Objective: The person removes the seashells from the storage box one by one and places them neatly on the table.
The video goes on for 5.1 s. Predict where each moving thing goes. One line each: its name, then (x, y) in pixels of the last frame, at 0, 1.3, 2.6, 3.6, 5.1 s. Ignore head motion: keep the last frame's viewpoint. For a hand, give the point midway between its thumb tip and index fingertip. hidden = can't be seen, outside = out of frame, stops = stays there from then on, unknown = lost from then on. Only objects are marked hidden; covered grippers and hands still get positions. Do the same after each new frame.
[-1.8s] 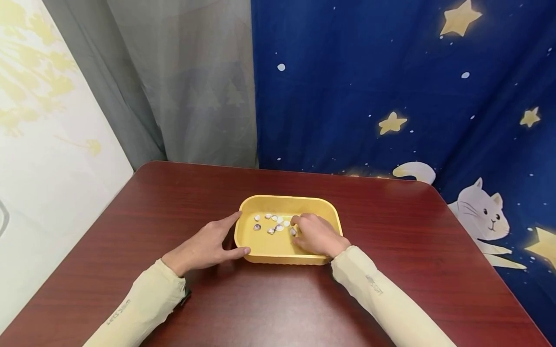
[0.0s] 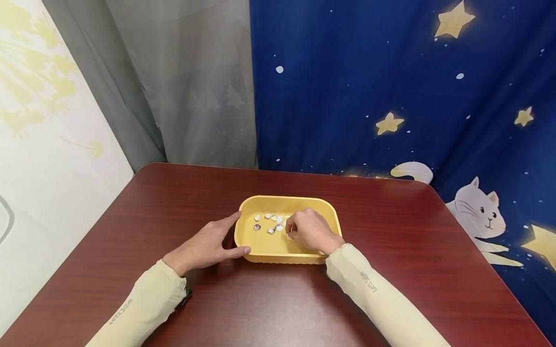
right hand: (286, 235) (269, 247) (247, 282) (262, 252) (282, 239)

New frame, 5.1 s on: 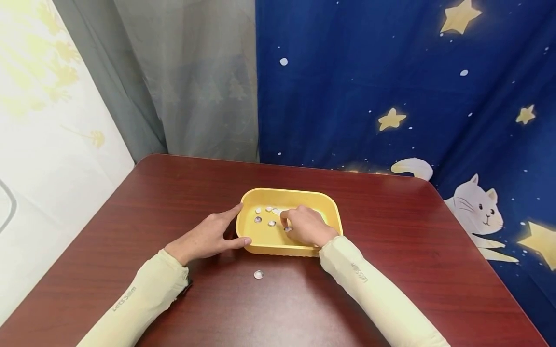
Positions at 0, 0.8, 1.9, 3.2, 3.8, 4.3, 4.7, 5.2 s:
small white seashell: (288, 228) (291, 228) (276, 268) (273, 274) stops
right hand: (284, 232) (284, 232) (272, 272) (269, 276) (271, 276) (266, 245) (272, 231) (267, 223)

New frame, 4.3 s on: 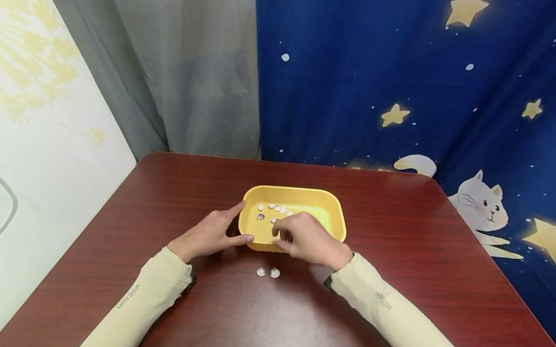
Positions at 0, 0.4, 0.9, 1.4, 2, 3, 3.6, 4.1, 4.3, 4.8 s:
white seashell with dark edge: (274, 221) (274, 221) (274, 221) (275, 223) (277, 226) (289, 226) (293, 234) (290, 253) (291, 258) (287, 270)
right hand: (269, 243) (274, 229) (269, 221) (269, 225) (271, 226) (285, 228) (288, 237) (286, 256) (287, 261) (285, 274)

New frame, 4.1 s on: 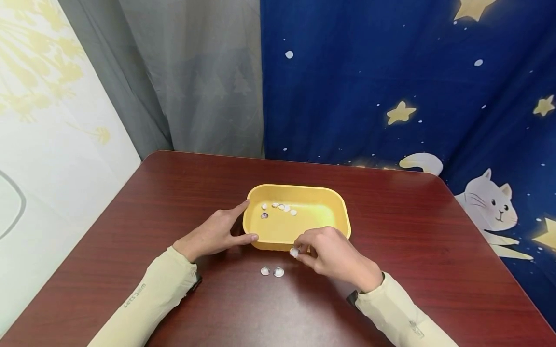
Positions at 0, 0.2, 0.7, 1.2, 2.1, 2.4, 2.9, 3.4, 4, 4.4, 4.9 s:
white seashell with dark edge: (295, 253) (295, 257) (291, 270) stops
right hand: (290, 255) (291, 261) (289, 273) (290, 275) (283, 264) (280, 252) (285, 222) (290, 216) (293, 219) stops

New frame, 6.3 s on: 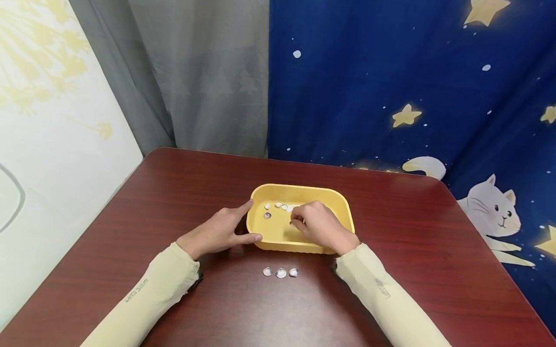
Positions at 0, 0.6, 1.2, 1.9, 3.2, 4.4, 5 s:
cream-white seashell: (292, 223) (285, 240) (271, 273) (267, 282) stops
purple seashell: (268, 216) (268, 216) (268, 216) (268, 216) (268, 216) (275, 222) (280, 223)
right hand: (288, 224) (277, 241) (263, 273) (263, 281) (262, 247) (272, 227) (275, 225)

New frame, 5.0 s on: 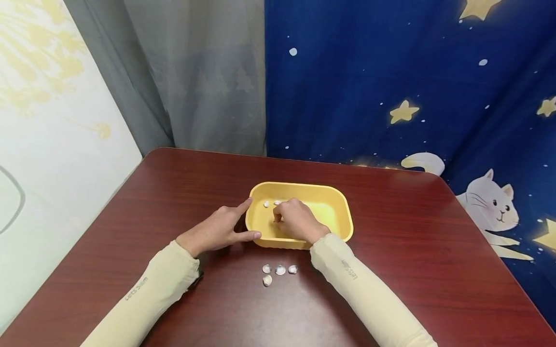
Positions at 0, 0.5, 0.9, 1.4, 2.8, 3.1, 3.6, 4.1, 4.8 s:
purple seashell: (278, 222) (291, 225) (294, 228) (293, 229) (288, 270) (283, 279) stops
right hand: (274, 223) (284, 225) (287, 227) (286, 232) (279, 274) (277, 283) (277, 287) (277, 285) (282, 244)

